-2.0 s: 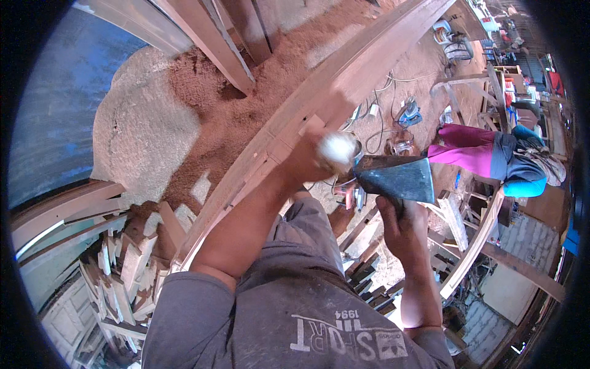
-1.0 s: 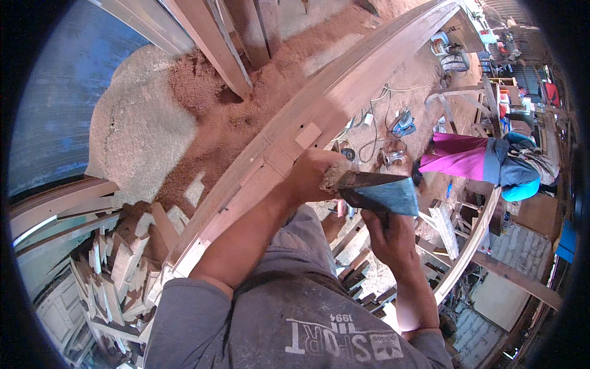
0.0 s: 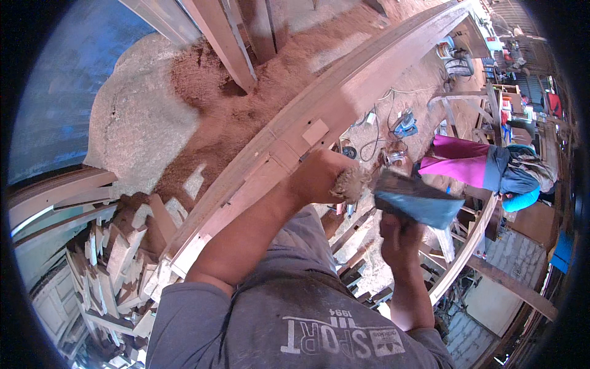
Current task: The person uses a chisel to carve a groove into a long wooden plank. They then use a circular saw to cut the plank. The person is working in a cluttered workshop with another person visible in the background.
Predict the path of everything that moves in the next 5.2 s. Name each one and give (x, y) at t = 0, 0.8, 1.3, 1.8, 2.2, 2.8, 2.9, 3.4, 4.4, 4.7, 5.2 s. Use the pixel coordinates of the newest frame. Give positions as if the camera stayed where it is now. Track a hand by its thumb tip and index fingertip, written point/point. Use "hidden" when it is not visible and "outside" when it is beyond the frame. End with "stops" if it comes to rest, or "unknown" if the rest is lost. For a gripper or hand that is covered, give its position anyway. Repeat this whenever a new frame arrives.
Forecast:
wooden-handled chisel: (348, 184) (351, 214) (284, 142) (282, 122) (280, 146) (300, 127) (295, 145) (327, 182) hidden hidden hidden
steel hatchet: (415, 200) (415, 198) (385, 163) (408, 148) (352, 144) (391, 177) (390, 195) (380, 243) (351, 253) (348, 252) (343, 255)
left hand: (356, 196)/(347, 181) (356, 218)/(362, 199) (313, 140)/(316, 122) (297, 121)/(296, 107) (308, 149)/(316, 137) (318, 128)/(312, 130) (314, 151)/(318, 149) (349, 181)/(342, 183) (275, 171)/(276, 134) (272, 173)/(279, 139) (284, 169)/(290, 137)
right hand: (377, 211)/(381, 200) (399, 212)/(390, 214) (371, 205)/(374, 194) (386, 196)/(387, 178) (354, 191)/(362, 177) (379, 201)/(369, 188) (378, 216)/(371, 206) (358, 261)/(367, 252) (337, 251)/(340, 256) (335, 249)/(342, 252) (335, 255)/(337, 259)

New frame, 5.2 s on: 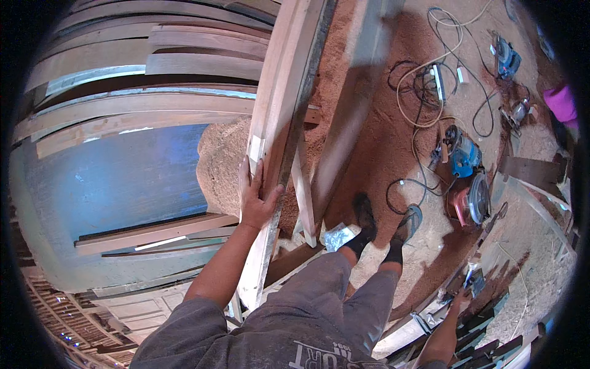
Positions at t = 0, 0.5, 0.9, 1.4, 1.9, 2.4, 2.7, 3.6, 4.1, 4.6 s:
long reddish wooden plank: (279, 106) (279, 106) (279, 106) (279, 106) (274, 130) (290, 131) (264, 151) (280, 157) (309, 147) (306, 151)
left hand: (279, 192)/(259, 164) (280, 192)/(267, 169) (288, 202)/(274, 176) (292, 192)/(264, 168) (275, 220)/(293, 232) (270, 210)/(294, 205) (248, 235)/(273, 236) (259, 195)/(298, 205) (270, 230)/(282, 239) (277, 242)/(284, 239)
right hand: (463, 285)/(469, 289) (458, 287)/(463, 294) (437, 263)/(435, 265) (439, 157)/(447, 167) (346, 17)/(286, 8) (342, 13)/(298, 24) (309, 38)/(269, 47) (306, 54)/(278, 59) (314, 42)/(294, 38) (309, 45)/(291, 42)

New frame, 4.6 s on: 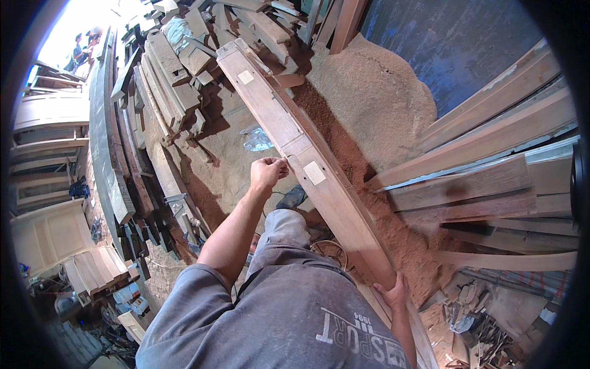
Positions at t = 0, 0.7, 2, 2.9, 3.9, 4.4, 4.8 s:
long reddish wooden plank: (336, 210) (343, 207) (336, 199) (333, 190) (550, 213) hidden hidden
left hand: (280, 159)/(281, 162) (337, 202)/(331, 210) (349, 196)/(322, 198) (349, 196)/(322, 195) unknown
right hand: (373, 286)/(395, 271) (385, 283)/(396, 276) (370, 285)/(394, 278) (387, 309)/(408, 303) (492, 314)/(513, 321) unknown

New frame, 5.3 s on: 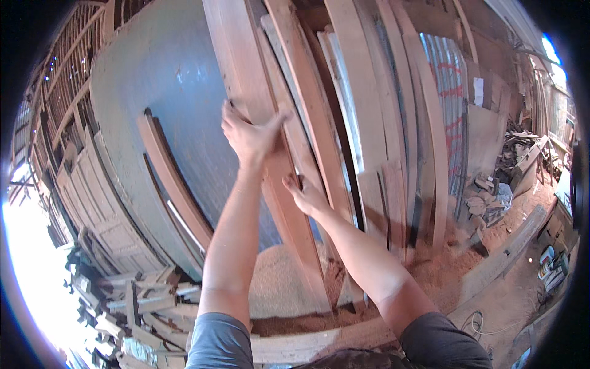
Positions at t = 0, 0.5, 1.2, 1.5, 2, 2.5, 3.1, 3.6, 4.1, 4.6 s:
long reddish wooden plank: (263, 138) (259, 110) (314, 249) stops
long wooden plank with pale blue painted edge: (312, 129) (312, 129) (315, 117) (316, 118) (278, 126) (214, 134) (222, 249) (441, 262) (454, 288) (452, 294)
left hand: (279, 110)/(226, 102) (275, 114)/(243, 100) (317, 126)/(309, 141) (320, 130)/(310, 142) (303, 195)/(291, 187) (269, 247)/(263, 234) (99, 245)/(105, 222) (372, 213)/(369, 207) (427, 260)/(422, 261) (351, 326)/(358, 331)
right hand: (285, 179)/(296, 174) (381, 328)/(380, 316) (461, 357)/(465, 356) (440, 307)/(443, 305) (344, 239)/(342, 235) (337, 259)/(335, 253) (348, 268)/(353, 251) (386, 289)/(402, 276) (436, 288)/(448, 290) (418, 333)/(410, 299)

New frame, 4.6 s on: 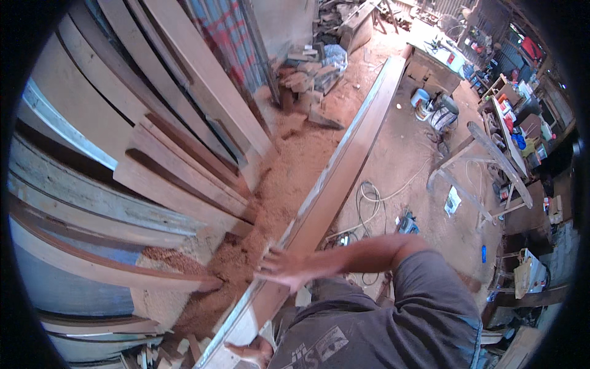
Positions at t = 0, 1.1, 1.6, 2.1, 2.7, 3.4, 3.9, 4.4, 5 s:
long wooden plank with pale blue painted edge: (302, 235) (287, 269) (299, 258) stops
red circular saw: hidden (354, 324) (354, 324) (358, 322) (345, 354) (343, 351) (345, 352) (335, 364) outside
blue electric router: hidden (351, 302) (351, 302) (351, 302) (351, 302) (351, 302) (357, 305) (367, 301) (368, 298)
left hand: (228, 331)/(241, 320) (258, 331)/(231, 313) (242, 329)/(216, 312) (235, 327)/(212, 309) (246, 325)/(221, 308) (341, 325)/(345, 318) (343, 306)/(351, 304) (354, 299)/(363, 299) (295, 364)/(293, 360)
right hand: (294, 295)/(254, 273) (350, 329)/(352, 331) (334, 349)/(336, 351) (342, 328)/(350, 323) (350, 346)/(345, 348) (331, 353)/(330, 353) (326, 358)/(326, 358) outside outside

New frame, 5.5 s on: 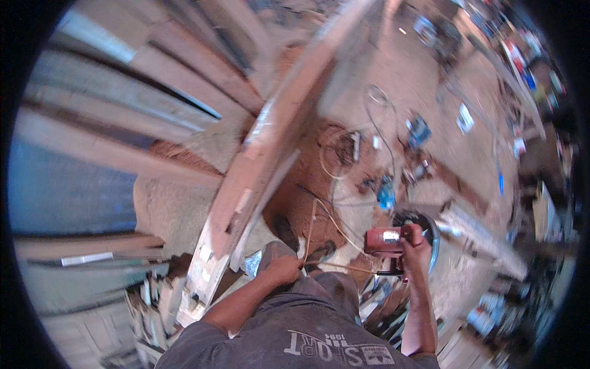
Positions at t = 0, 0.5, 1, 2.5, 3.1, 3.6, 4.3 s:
red circular saw: (398, 242) (304, 208) (282, 186) (271, 184) (278, 184) (270, 183) (269, 182)
left hand: (312, 276)/(306, 265) (253, 248)/(250, 245) (244, 208)/(216, 201) (246, 209)/(218, 203) unknown
right hand: (401, 248)/(405, 233) (317, 208)/(321, 196) (278, 142)/(278, 155) (253, 146)/(266, 154) (261, 144)/(273, 153) (249, 143)/(261, 153) (250, 142)/(261, 150)

